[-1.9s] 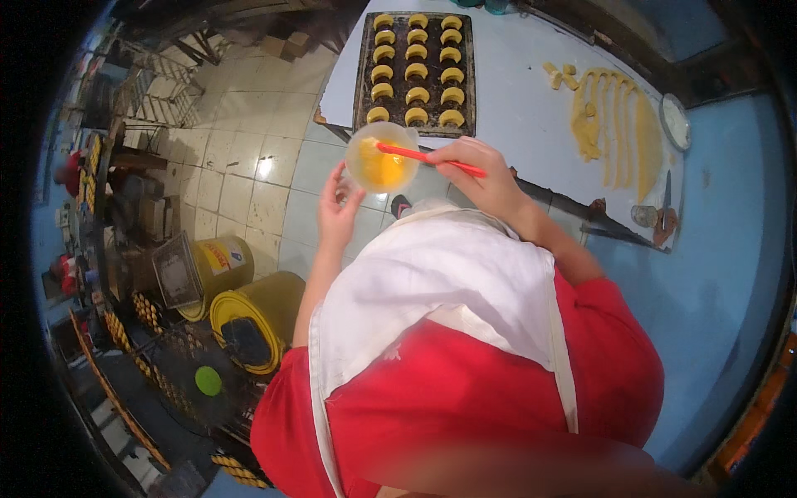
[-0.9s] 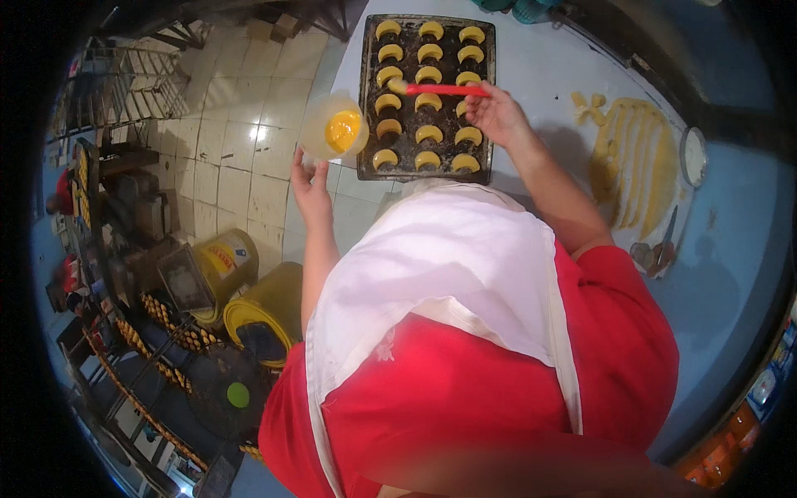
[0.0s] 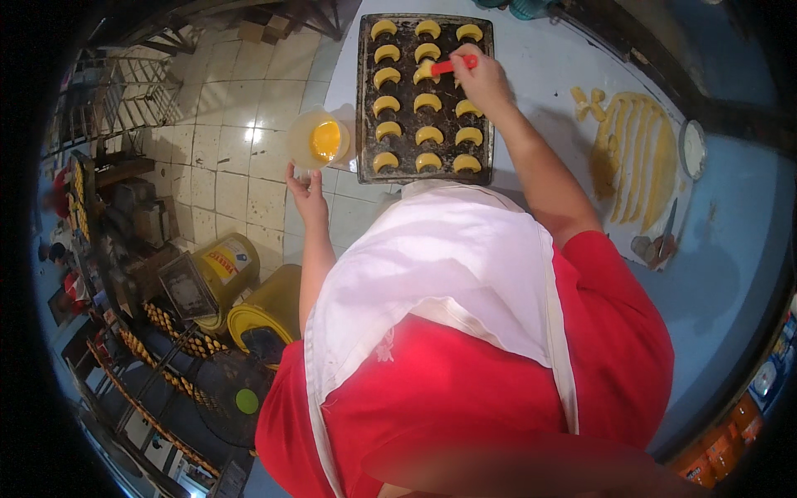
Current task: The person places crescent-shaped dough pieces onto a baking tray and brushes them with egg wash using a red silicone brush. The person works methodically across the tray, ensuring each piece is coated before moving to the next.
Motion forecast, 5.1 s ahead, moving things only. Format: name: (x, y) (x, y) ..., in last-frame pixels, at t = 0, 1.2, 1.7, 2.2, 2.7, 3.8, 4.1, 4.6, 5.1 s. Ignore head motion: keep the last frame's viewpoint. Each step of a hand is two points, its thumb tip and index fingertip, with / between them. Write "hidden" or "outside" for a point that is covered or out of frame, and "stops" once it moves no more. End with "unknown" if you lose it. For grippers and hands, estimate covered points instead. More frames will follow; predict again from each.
red silicone pastry brush: (448, 66) (450, 41) (442, 11) (447, 9) (398, 15) (413, 89) (415, 113) (428, 145) (464, 138)
right hand: (458, 57)/(460, 57) (447, 24)/(450, 25) outside outside (402, 1)/outside (404, 80)/(408, 77) (407, 106)/(411, 102) (434, 134)/(435, 131) (458, 129)/(461, 124)

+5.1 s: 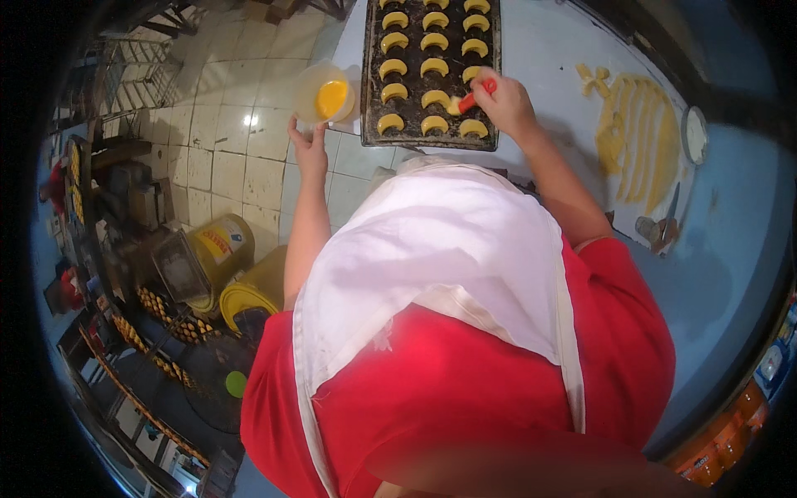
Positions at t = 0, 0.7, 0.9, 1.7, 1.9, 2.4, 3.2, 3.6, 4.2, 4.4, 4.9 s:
translucent plastic cup of egg wash: (324, 95) (320, 97) (320, 97) (320, 97) (320, 97) (319, 97) (320, 103) (317, 104) (347, 50) (438, 32) (565, 35)
red silicone pastry brush: (472, 98) (485, 55) (494, 67) (511, 103) (506, 122) (520, 74) (484, 18) outside (498, 30) (561, 40) (595, 56)
left hand: (322, 122)/(298, 117) (318, 124)/(293, 117) (318, 124)/(293, 118) (316, 126)/(292, 118) (316, 125)/(293, 118) (315, 125)/(291, 119) (314, 132)/(288, 125) (313, 133)/(288, 127) (327, 83)/(307, 63) (410, 49)/(396, 25) (552, 51)/(545, 17)
right hand: (467, 88)/(469, 85) (486, 43)/(487, 43) (506, 52)/(507, 53) (519, 92)/(520, 93) (509, 114)/(511, 112) (530, 67)/(530, 69) (500, 2)/(503, 5) outside (518, 22)/(518, 22) (586, 41)/(582, 41) (617, 59)/(612, 60)

